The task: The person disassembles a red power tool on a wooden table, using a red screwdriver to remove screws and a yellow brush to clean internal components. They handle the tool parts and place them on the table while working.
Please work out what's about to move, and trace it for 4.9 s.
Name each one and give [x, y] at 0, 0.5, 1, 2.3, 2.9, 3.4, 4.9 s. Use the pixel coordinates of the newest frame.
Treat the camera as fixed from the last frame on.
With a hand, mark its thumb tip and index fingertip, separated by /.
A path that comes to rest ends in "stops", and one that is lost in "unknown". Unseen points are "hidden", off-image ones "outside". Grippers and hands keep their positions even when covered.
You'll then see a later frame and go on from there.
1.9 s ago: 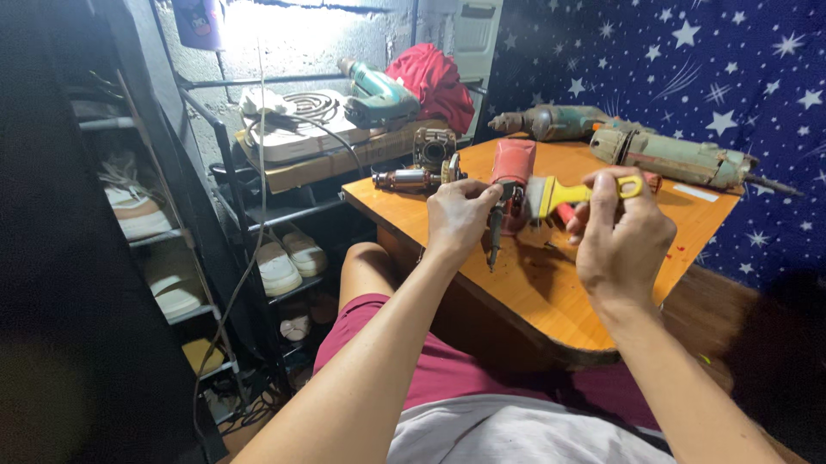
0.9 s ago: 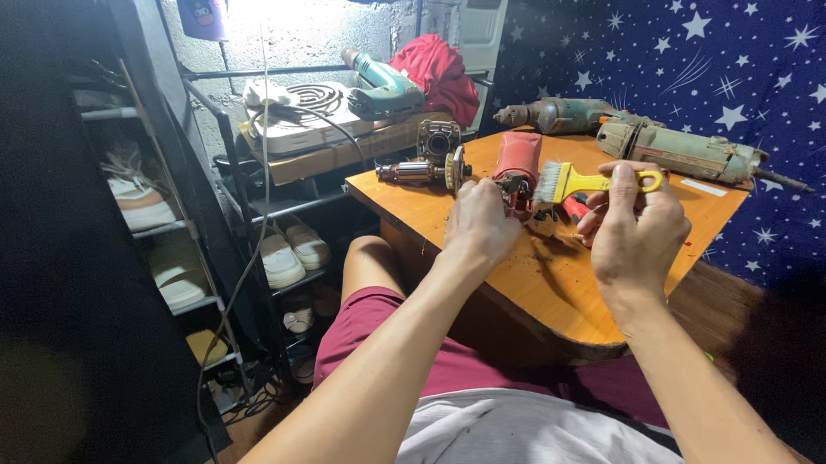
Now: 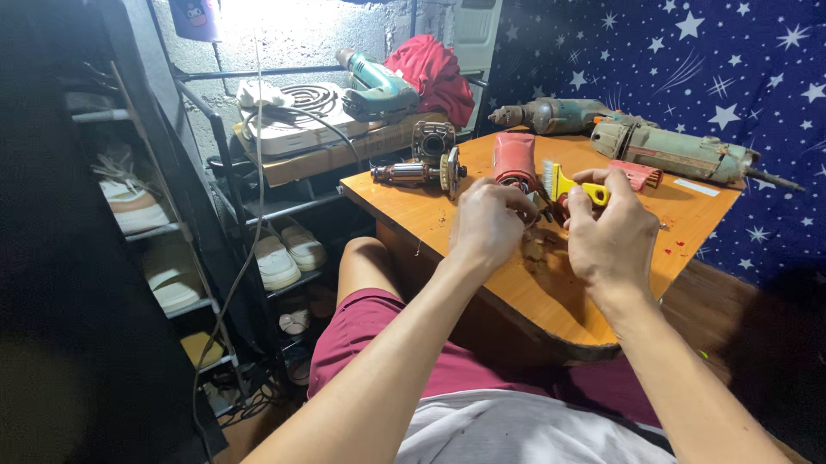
yellow brush: [572, 188] [567, 208] [546, 226] stops
black and yellow screwdriver: hidden hidden hidden [606, 183] [624, 153] [586, 160] [602, 177]
left hand: [511, 216]/[533, 209] [516, 211]/[487, 206] [518, 221]/[498, 196] [504, 215]/[485, 218] [467, 191]/[468, 182] [473, 198]/[460, 183] [474, 198]/[462, 173]
right hand: [576, 189]/[576, 181] [550, 199]/[561, 198] [558, 206]/[565, 210] [618, 180]/[636, 202] [658, 160]/[629, 176] [619, 161]/[604, 165] [605, 162]/[622, 172]

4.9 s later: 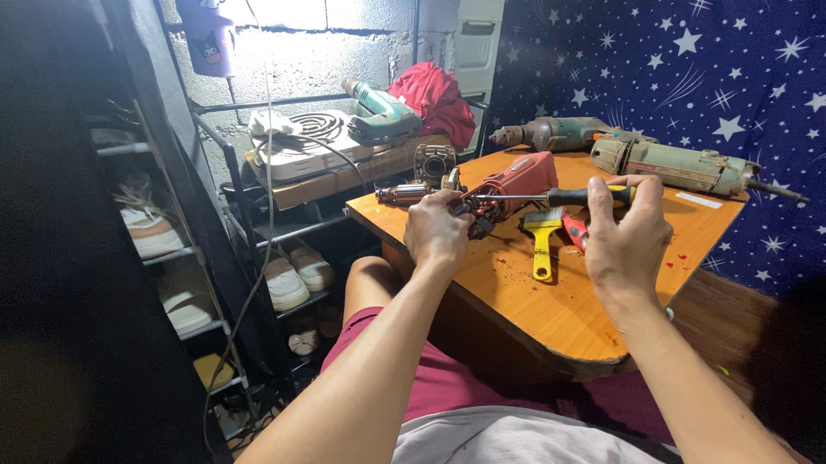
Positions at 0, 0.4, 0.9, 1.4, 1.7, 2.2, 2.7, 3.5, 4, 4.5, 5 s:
black and yellow screwdriver: [561, 197] [562, 195] [560, 194] [597, 196] [580, 216] [567, 217] stops
red screwdriver: [572, 227] [572, 227] [572, 227] [572, 227] [572, 227] [582, 211] [619, 185] [566, 194] stops
right hand: [592, 179]/[609, 189] [595, 179]/[607, 190] [596, 174]/[606, 196] [603, 204]/[635, 208] [595, 210]/[604, 223] [578, 220]/[603, 223] [650, 179]/[688, 183] [594, 168]/[631, 178] [594, 168]/[635, 177] [598, 166]/[637, 178] [591, 169]/[630, 178]

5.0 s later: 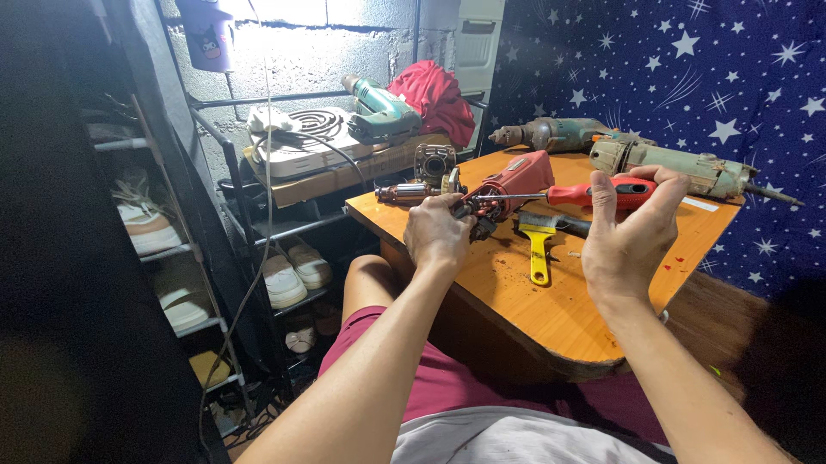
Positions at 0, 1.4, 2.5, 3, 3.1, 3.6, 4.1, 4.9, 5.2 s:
red screwdriver: [568, 195] [562, 184] [559, 191] [560, 191] [563, 190] [560, 175] stops
right hand: [593, 173]/[632, 182] [622, 159]/[613, 168] [568, 186]/[583, 210] [574, 204]/[577, 181] [577, 201]/[583, 177] [604, 149]/[610, 144] [614, 128]/[613, 115] [622, 143]/[637, 126] [621, 153]/[635, 133]

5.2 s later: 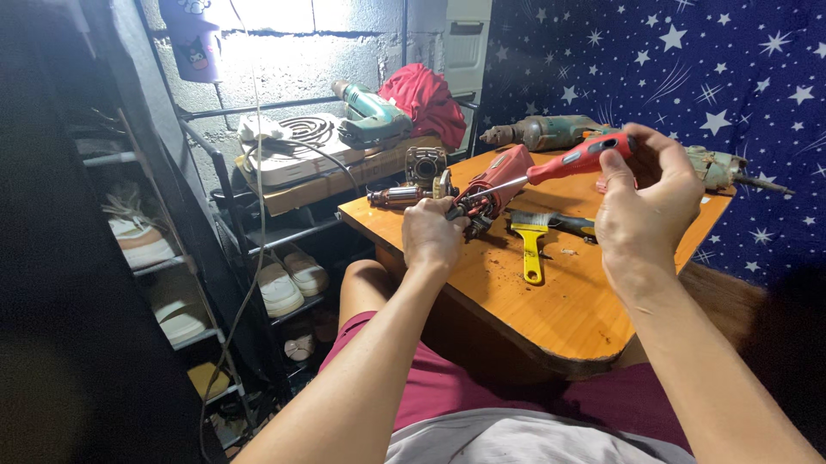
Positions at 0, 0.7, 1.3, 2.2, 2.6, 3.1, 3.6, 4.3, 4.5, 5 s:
right hand: [606, 151]/[619, 131] [605, 155]/[616, 127] [610, 156]/[620, 123] [602, 143]/[611, 119] [606, 146]/[620, 121] [603, 153]/[622, 121] [607, 152]/[628, 122] [595, 128]/[606, 103] [609, 138]/[634, 108] [613, 143]/[620, 116]

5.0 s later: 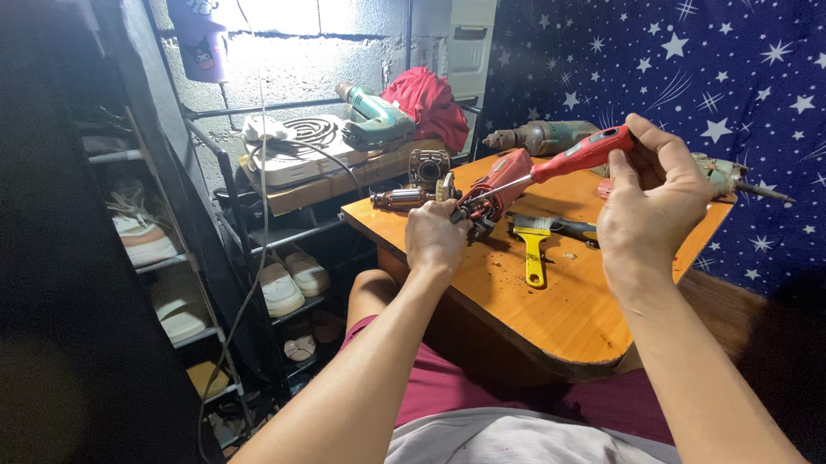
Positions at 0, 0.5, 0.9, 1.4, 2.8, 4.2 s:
red screwdriver: [550, 168] [553, 182] [556, 177] [557, 171] [561, 182] [575, 198]
right hand: [618, 150]/[625, 124] [611, 146]/[626, 142] [621, 163]/[628, 124] [619, 142]/[631, 120] [628, 158]/[616, 144] [614, 183]/[609, 197]

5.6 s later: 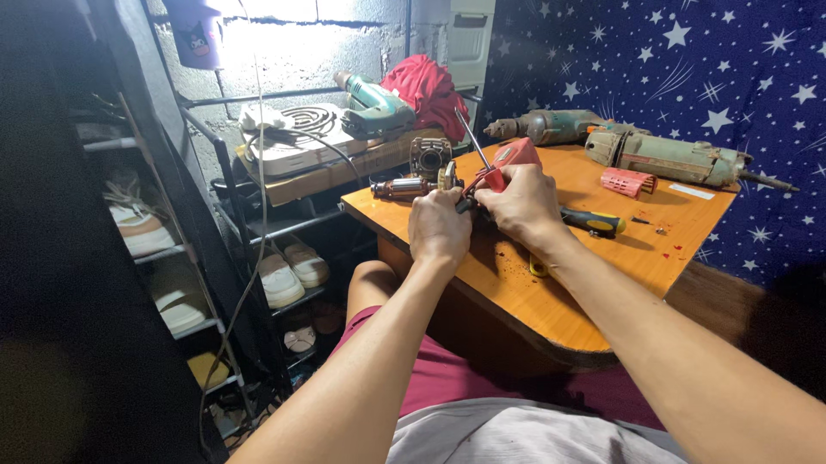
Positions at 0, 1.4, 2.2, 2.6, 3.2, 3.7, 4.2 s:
red screwdriver: [493, 177] [592, 227] [574, 195] [571, 198] [571, 199] [573, 202] [571, 192]
right hand: [476, 191]/[485, 188] [573, 247]/[578, 252] [579, 204]/[577, 188] [577, 193]/[577, 187] [577, 200]/[578, 189] [584, 191]/[580, 194] [596, 181]/[595, 181]

